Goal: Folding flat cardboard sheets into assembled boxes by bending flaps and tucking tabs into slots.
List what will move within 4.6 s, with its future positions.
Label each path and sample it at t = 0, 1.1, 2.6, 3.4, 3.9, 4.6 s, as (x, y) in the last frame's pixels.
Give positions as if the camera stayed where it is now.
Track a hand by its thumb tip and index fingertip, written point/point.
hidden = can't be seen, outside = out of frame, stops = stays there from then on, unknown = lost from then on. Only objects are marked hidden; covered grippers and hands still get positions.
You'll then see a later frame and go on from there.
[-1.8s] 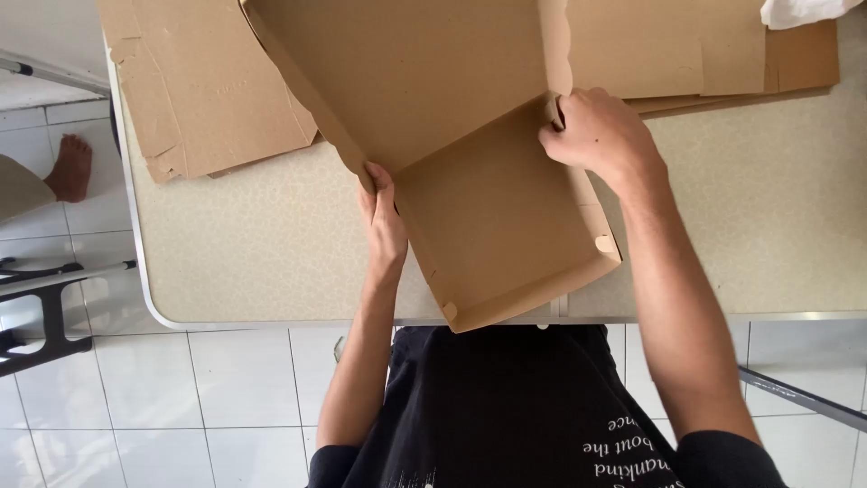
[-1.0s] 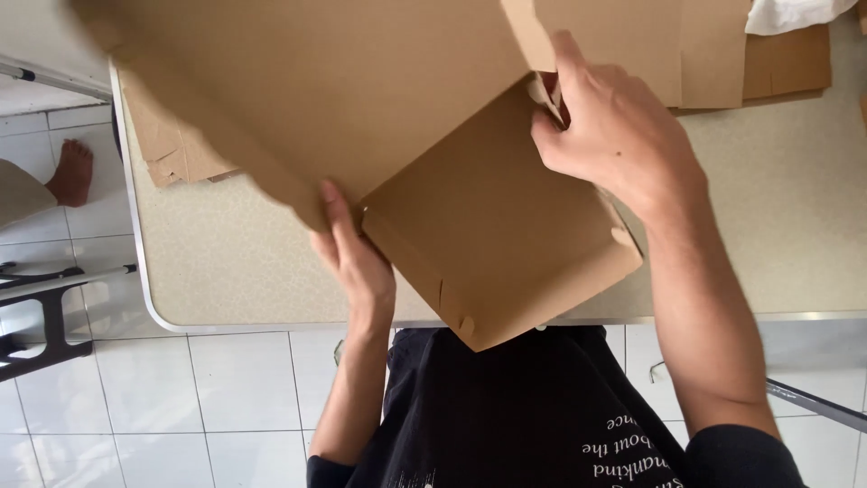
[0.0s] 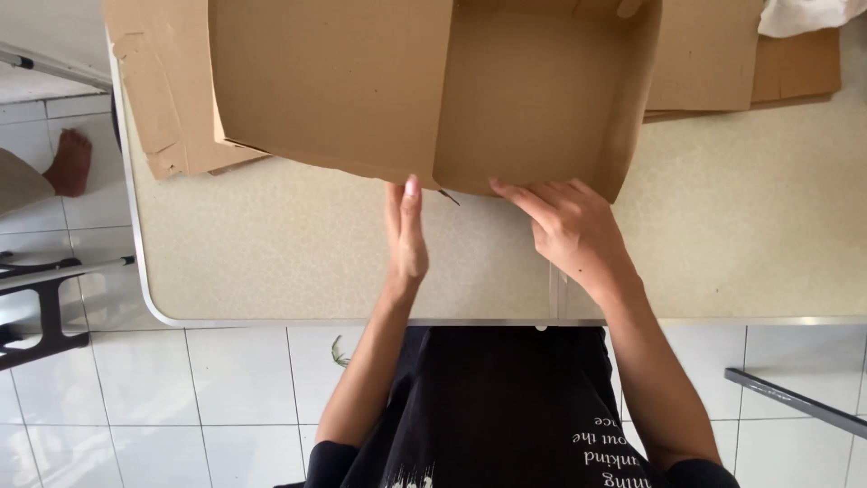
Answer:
brown cardboard box with scalloped lid: (444, 81) (440, 84) (425, 80) (422, 81) (417, 88) (429, 107)
left hand: (419, 172)/(396, 144) (445, 198)/(433, 172) (411, 182)/(393, 149) (448, 178)/(440, 186) (456, 177)/(455, 183) (472, 194)/(491, 172)
right hand: (533, 202)/(500, 193) (482, 189)/(485, 193) (536, 192)/(481, 188) (547, 184)/(495, 185) (533, 178)/(502, 193) (511, 194)/(507, 181)

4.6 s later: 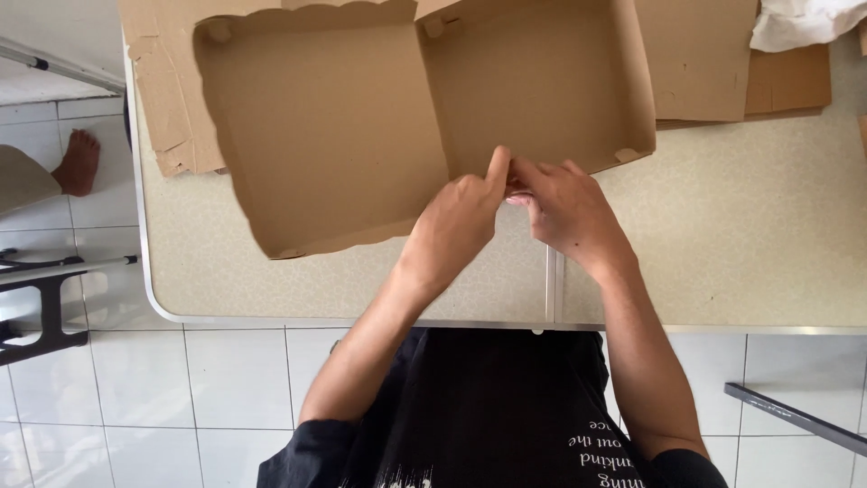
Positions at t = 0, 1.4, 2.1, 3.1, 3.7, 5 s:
brown cardboard box with scalloped lid: (433, 111) (549, 99) (571, 67) (501, 68) (453, 78) (444, 85)
left hand: (474, 196)/(492, 175) (467, 158)/(384, 53) (548, 193)/(543, 182) (491, 173)/(420, 89) (371, 140)/(399, 120) (465, 182)/(460, 187)
right hand: (512, 197)/(508, 184) (594, 186)/(596, 107) (667, 120)/(684, 61) (463, 184)/(477, 189) (501, 194)/(499, 194) (520, 195)/(500, 197)

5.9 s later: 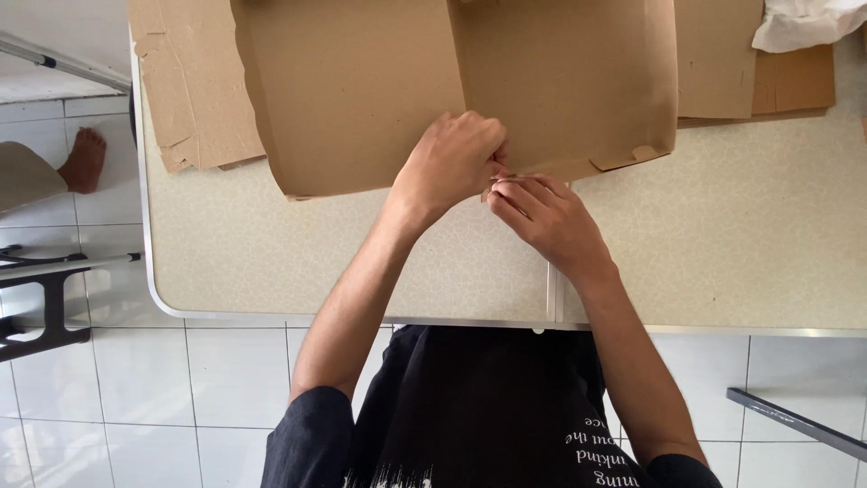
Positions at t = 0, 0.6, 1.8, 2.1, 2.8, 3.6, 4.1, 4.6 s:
brown cardboard box with scalloped lid: (461, 75) (465, 76) (468, 77) (472, 75) (457, 86) (457, 77) (465, 81) (455, 108)
left hand: (496, 172)/(488, 174) (505, 175)/(500, 164) (522, 166)/(515, 160) (543, 163)/(529, 154) (543, 155)/(548, 153) (539, 135)/(549, 137) (550, 135)/(535, 132) (560, 160)/(549, 162)
right hand: (498, 195)/(492, 198) (501, 195)/(490, 194) (543, 181)/(551, 172) (552, 165)/(588, 147) (568, 155)/(599, 133) (570, 164)/(588, 137) (578, 165)/(592, 137) (581, 162)/(607, 128)

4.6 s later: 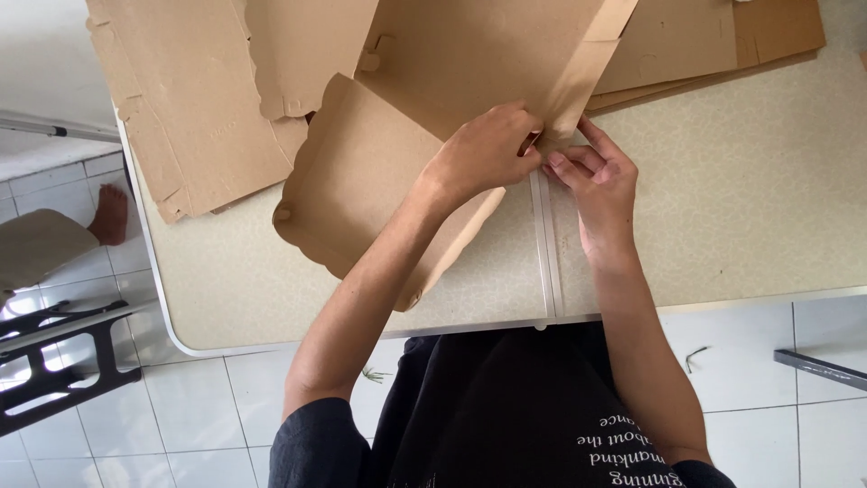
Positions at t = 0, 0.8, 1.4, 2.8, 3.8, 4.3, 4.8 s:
brown cardboard box with scalloped lid: (417, 119) (419, 126) (409, 109) (423, 113) (429, 127) stops
left hand: (532, 153)/(522, 157) (509, 187)/(502, 181) (519, 139)/(519, 149) (539, 150)/(530, 149) (526, 178)/(519, 158) (528, 163)/(522, 156) (515, 157)/(520, 158)
right hand: (551, 153)/(575, 113) (534, 155)/(560, 115) (533, 145)/(561, 125) (544, 154)/(570, 147) (546, 152)/(567, 166) (544, 147)/(573, 162) (562, 169)/(572, 127)

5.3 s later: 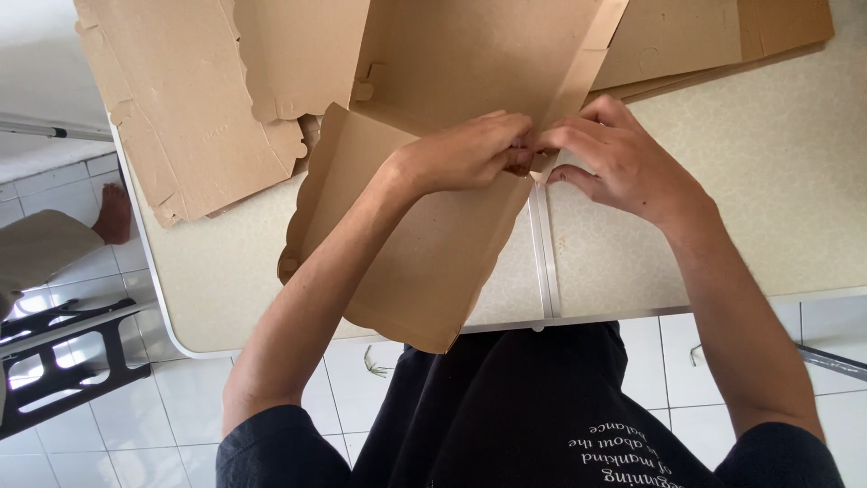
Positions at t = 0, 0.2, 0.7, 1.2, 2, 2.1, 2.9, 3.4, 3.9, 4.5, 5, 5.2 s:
brown cardboard box with scalloped lid: (427, 133) (426, 133) (427, 130) (425, 133) (436, 137) (437, 137) (435, 140) (446, 154) (412, 115) (471, 84) (470, 83) (484, 84)
left hand: (519, 154)/(524, 161) (514, 156)/(521, 159) (519, 162)/(519, 171) (520, 164)/(516, 173) (526, 173)/(525, 177) (531, 178)/(525, 183) (520, 171)/(516, 181) (288, 114)/(267, 89) (141, 231)/(129, 117) (461, 199)/(378, 123) (437, 188)/(414, 151) (425, 179)/(411, 145)
right hand: (543, 179)/(541, 152) (539, 177)/(538, 162) (544, 183)/(544, 166) (539, 179)/(541, 161) (543, 183)/(548, 173) (539, 188)/(551, 184) (532, 194)/(542, 187) (540, 179)/(540, 187) (494, 181)/(488, 186) (461, 191)/(474, 176) (447, 191)/(448, 178) (447, 201)/(442, 180)

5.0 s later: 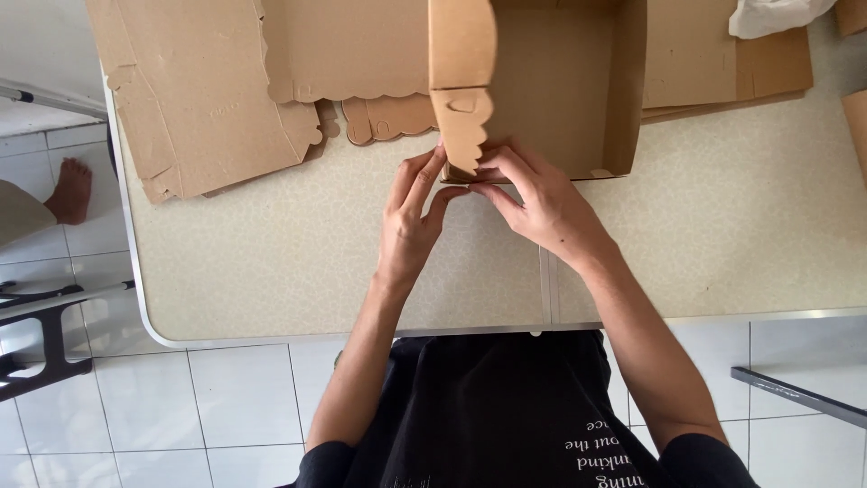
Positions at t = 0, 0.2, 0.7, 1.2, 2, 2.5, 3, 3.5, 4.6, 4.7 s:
brown cardboard box with scalloped lid: (508, 84) (522, 87) (454, 78) (445, 79) (464, 86) (473, 83) (478, 86) (465, 85) (447, 89) (437, 91)
left hand: (458, 184)/(444, 144) (447, 175)/(443, 138) (446, 176)/(428, 179) (416, 166)/(434, 166) (410, 174)/(424, 191) (410, 172)/(423, 188) (396, 168)/(419, 183) (394, 167)/(421, 183) (416, 171)/(422, 180) (407, 175)/(420, 179)
right hand: (473, 186)/(478, 173) (473, 196)/(473, 174) (467, 173)/(460, 164) (443, 157)/(443, 161) (431, 165)/(434, 175) (428, 160)/(426, 149) (440, 164)/(431, 138) (444, 173)/(420, 140) (426, 169)/(419, 155) (427, 169)/(421, 150)

